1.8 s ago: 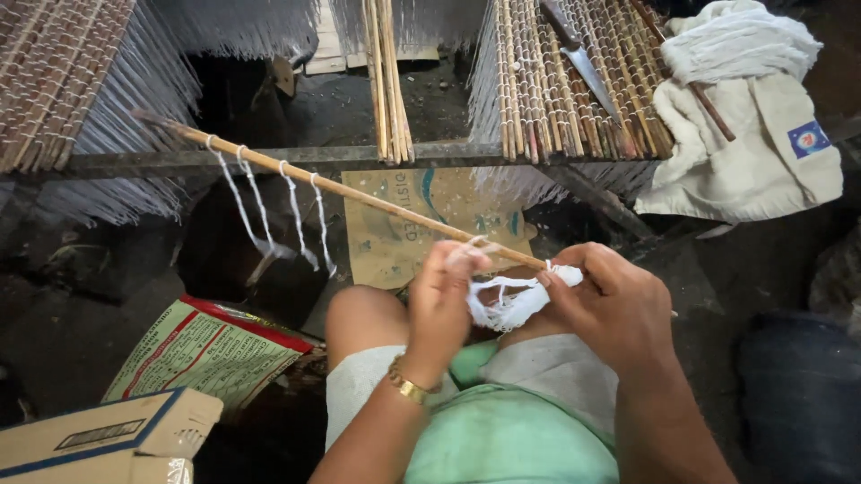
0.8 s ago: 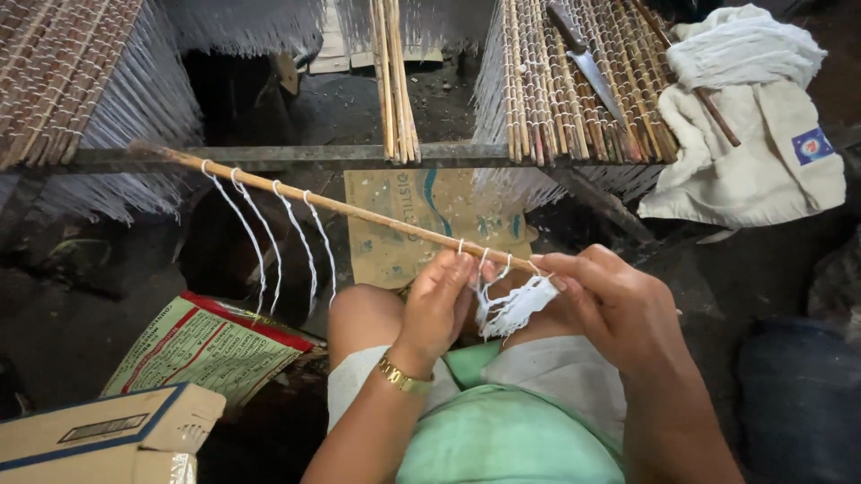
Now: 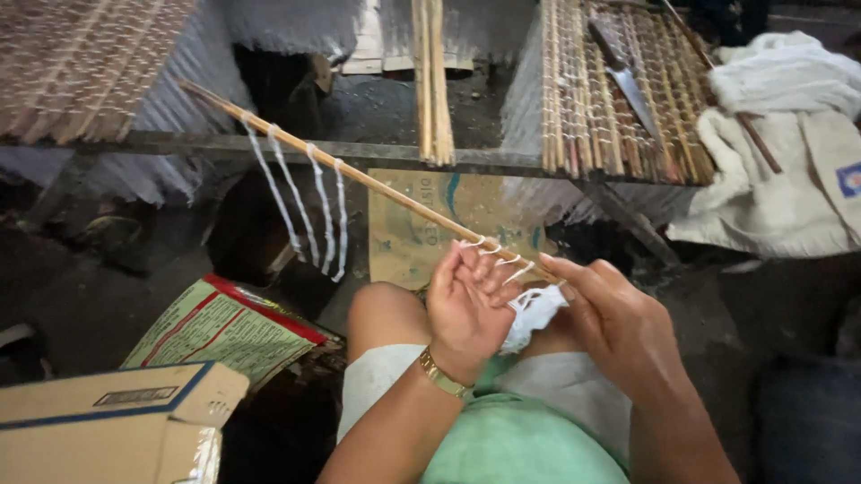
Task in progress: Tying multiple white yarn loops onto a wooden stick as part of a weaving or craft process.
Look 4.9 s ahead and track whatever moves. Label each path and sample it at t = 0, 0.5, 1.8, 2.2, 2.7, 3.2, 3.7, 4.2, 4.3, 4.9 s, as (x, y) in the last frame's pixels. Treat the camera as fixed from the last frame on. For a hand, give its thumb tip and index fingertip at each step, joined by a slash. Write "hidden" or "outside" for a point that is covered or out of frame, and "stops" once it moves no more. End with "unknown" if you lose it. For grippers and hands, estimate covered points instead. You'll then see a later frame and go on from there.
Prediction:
wooden stick with hanging yarn loops: (397, 196) (459, 207) (509, 209) (462, 203) (391, 209) (350, 178) (339, 169) (363, 192) (369, 196) (375, 177)
small bundle of white yarn loops: (534, 311) (572, 289) (615, 300) (586, 310) (551, 315) (567, 307) (571, 315) (567, 313) (575, 313) (552, 315)
left hand: (452, 241)/(465, 263) (413, 219)/(427, 218) (444, 224)/(467, 189) (518, 268)/(536, 251) (545, 277)/(545, 276) (577, 294)/(560, 300) (573, 296)/(572, 295) (513, 270)/(514, 267) (491, 259)/(497, 266) (437, 234)/(449, 242)
right hand: (567, 292)/(544, 264) (611, 272)/(605, 258) (653, 266)/(649, 256) (620, 279)/(611, 263) (607, 278)/(587, 284) (588, 284)/(588, 278) (612, 284)/(584, 278) (590, 287)/(594, 271) (593, 286)/(595, 270) (593, 279)/(589, 275)

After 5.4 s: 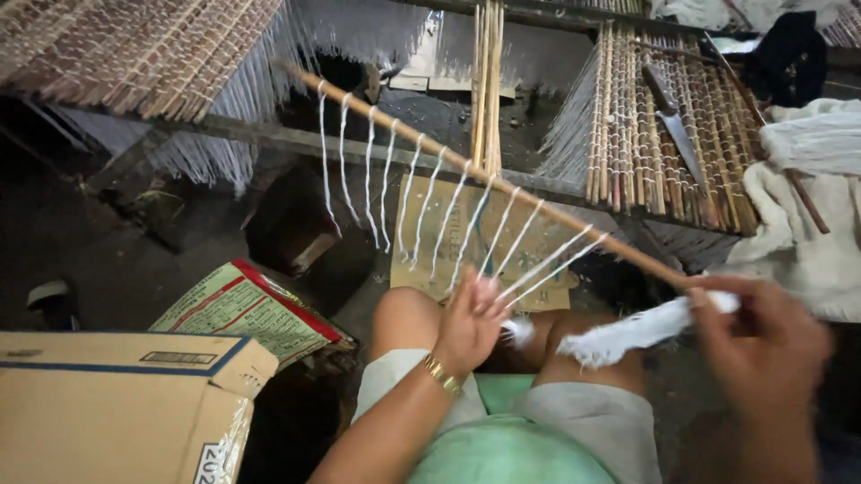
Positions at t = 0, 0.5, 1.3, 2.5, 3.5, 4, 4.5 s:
wooden stick with hanging yarn loops: (491, 180) (487, 197) (449, 193) (389, 181) (387, 200) (340, 215) (370, 236)
small bundle of white yarn loops: (643, 329) (651, 332) (613, 338) (598, 336) (584, 338) (751, 364) (596, 378)
left hand: (465, 271)/(474, 298) (560, 284)/(588, 247) (560, 294)/(587, 258) (604, 329)/(603, 322) (570, 309)/(576, 291) (463, 256)/(474, 252) (509, 285)/(522, 280)
right hand: (697, 291)/(704, 284) (697, 298)/(699, 297) (657, 302)/(657, 298) (633, 313)/(618, 298) (608, 319)/(598, 298) outside (570, 358)/(560, 344)

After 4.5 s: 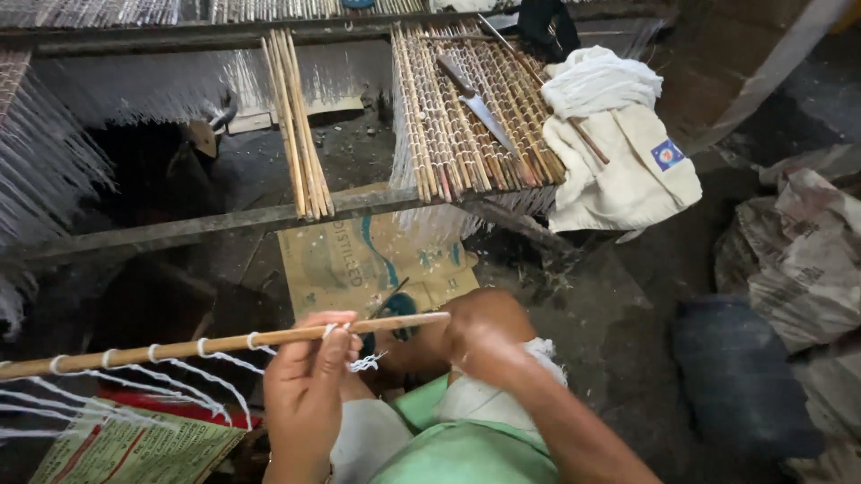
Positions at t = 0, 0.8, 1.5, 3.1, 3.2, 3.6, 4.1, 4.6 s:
wooden stick with hanging yarn loops: (148, 354) (160, 290) (125, 284) hidden hidden (8, 116) (4, 168) outside
left hand: (340, 332)/(356, 319) (424, 343)/(429, 333) (373, 322)/(390, 329) outside unknown
right hand: (456, 356)/(445, 346) (435, 324)/(437, 309) (460, 321)/(428, 307) (414, 362)/(409, 359) (404, 391)/(398, 389) (401, 384)/(397, 388) (399, 376)/(397, 384) (397, 375)/(394, 382)

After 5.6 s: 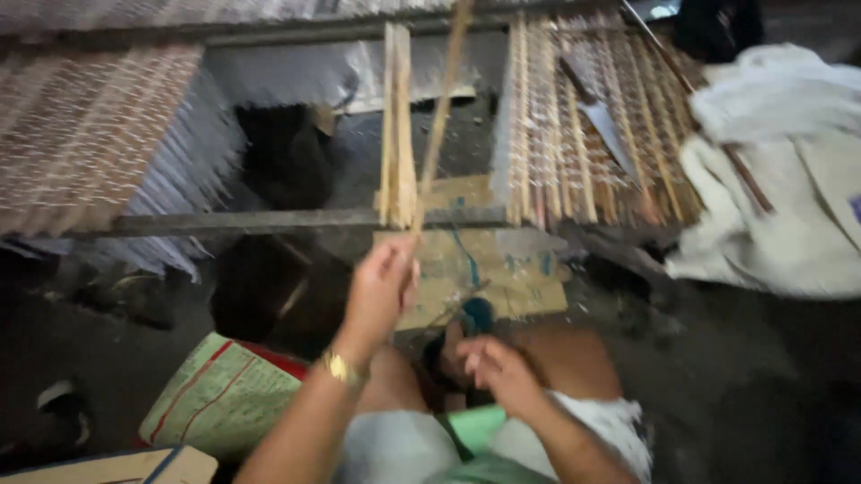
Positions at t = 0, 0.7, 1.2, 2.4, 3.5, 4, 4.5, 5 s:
small bundle of white yarn loops: (603, 418) (602, 418) (575, 407) (573, 391) (510, 367) (503, 351) (374, 346) (433, 364)
bare wooden stick: (441, 114) outside outside (720, 440) (676, 423) (625, 394) (391, 320) (363, 320)
left hand: (407, 246)/(416, 260) (575, 432)/(578, 414) (510, 408)/(520, 383) (490, 357)/(493, 363) (466, 366)/(462, 357) (479, 364)/(483, 358) (425, 336)/(428, 321) (419, 362)/(427, 363)
right hand: (473, 361)/(462, 351) outside outside (793, 462)/(797, 437) (753, 444)/(751, 435) (664, 420)/(656, 411) (611, 423)/(597, 414) (575, 439)/(574, 436)

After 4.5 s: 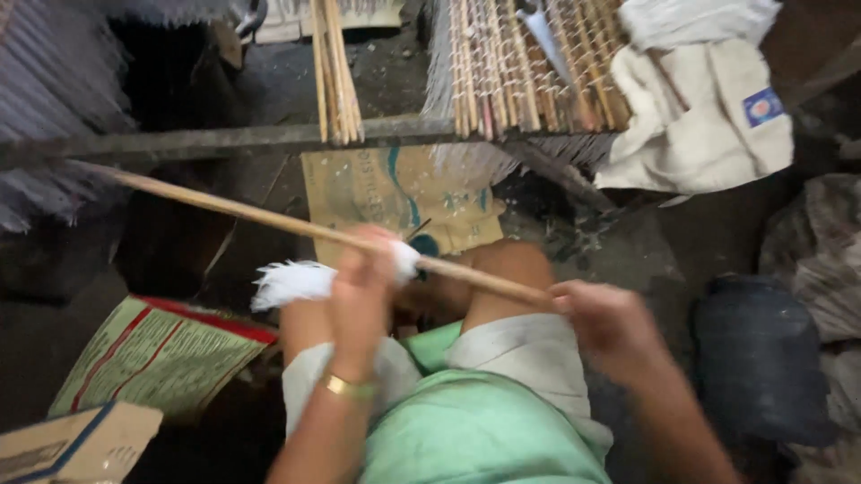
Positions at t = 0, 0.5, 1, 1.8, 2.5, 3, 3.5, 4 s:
small bundle of white yarn loops: (323, 276) (394, 283) (396, 301) (509, 268) (471, 292) (456, 291) (501, 289) (498, 312)
bare wooden stick: (343, 238) (314, 230) (356, 222) (465, 273) (403, 268) (399, 247) (489, 227) (454, 377)
left hand: (383, 246)/(384, 233) (379, 272)/(387, 273) (365, 254)/(395, 273) (342, 284)/(365, 249) (482, 298)/(472, 303) (462, 295)/(460, 282) (321, 280)/(332, 273) (452, 367)/(434, 384)
right hand: (562, 306)/(549, 301) (535, 318)/(533, 318) (449, 409)/(449, 401) (544, 282)/(537, 259) (495, 270)/(496, 289) (490, 273)/(483, 271) (542, 260)/(524, 249) (547, 327)/(530, 322)

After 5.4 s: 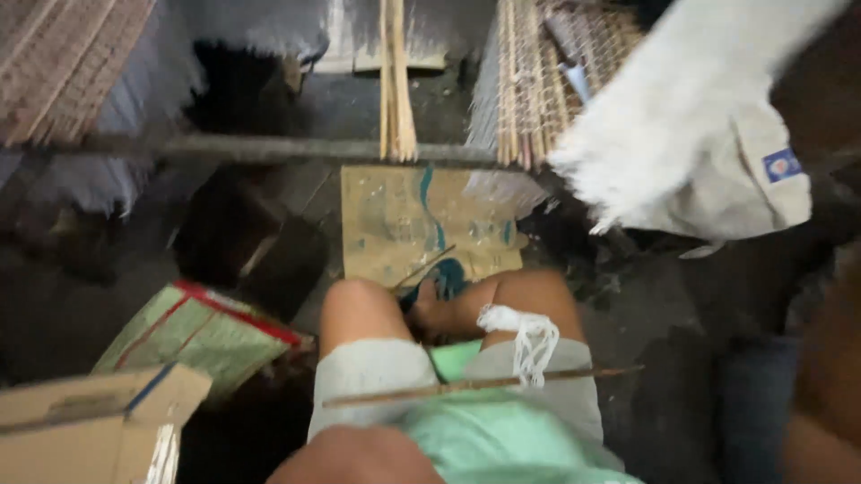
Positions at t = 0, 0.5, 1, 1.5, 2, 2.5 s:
small bundle of white yarn loops: (527, 336) (527, 336) (515, 314) (495, 347) (508, 362) (506, 359)
bare wooden stick: (484, 384) (484, 384) (490, 321) (511, 332) (543, 340) (539, 341)
large bundle of white yarn: hidden (642, 29) (610, 100) stops

